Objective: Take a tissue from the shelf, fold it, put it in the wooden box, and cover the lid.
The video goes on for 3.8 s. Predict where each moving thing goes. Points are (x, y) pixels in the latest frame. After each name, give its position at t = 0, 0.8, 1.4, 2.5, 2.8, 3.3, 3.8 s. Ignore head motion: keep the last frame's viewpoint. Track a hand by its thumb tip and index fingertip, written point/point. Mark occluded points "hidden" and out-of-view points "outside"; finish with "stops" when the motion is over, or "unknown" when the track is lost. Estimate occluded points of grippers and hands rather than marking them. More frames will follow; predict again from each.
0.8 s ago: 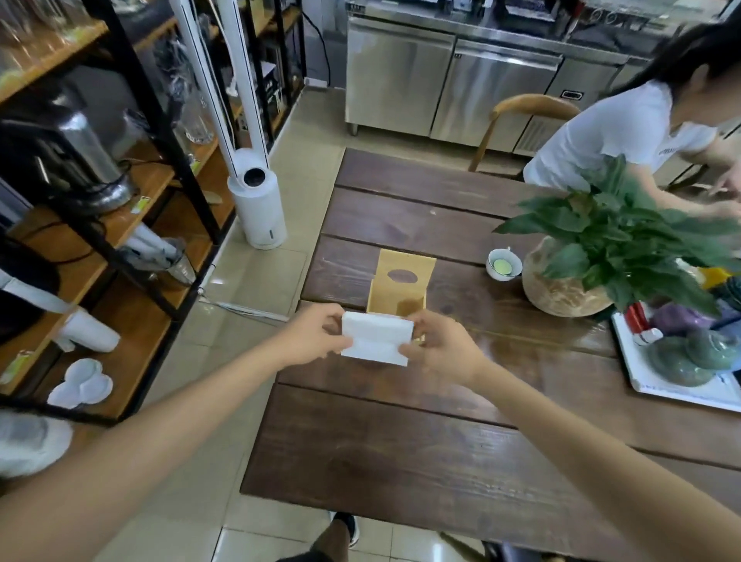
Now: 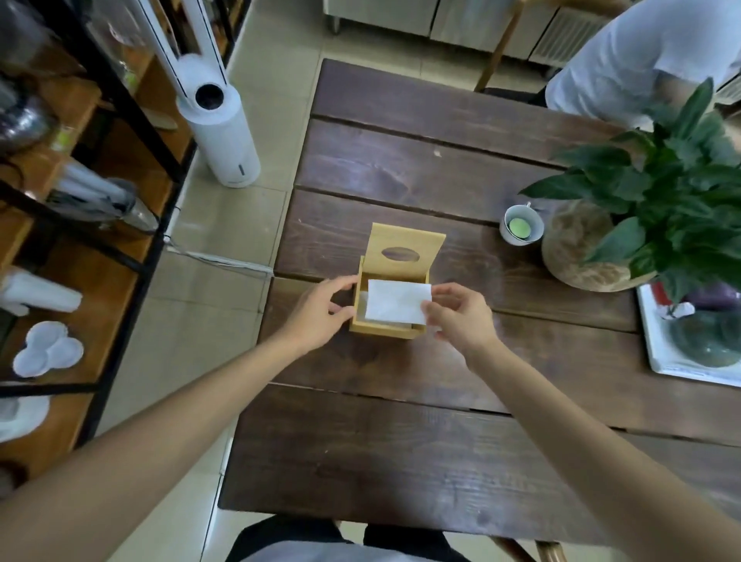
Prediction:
folded white tissue: (397, 301) (385, 304) (388, 309) (381, 307) (377, 311) (378, 307) (393, 308)
left hand: (353, 310)/(359, 274) (352, 309)/(358, 275) (350, 310)/(358, 276) (352, 309)/(360, 277) (352, 310)/(360, 278) (356, 297)/(360, 274) (380, 232)/(391, 248)
right hand: (426, 306)/(425, 297) (407, 303)/(412, 292) (418, 308)/(420, 306) (386, 311)/(398, 292) (369, 320)/(362, 296) (387, 312)/(387, 303) (427, 235)/(422, 248)

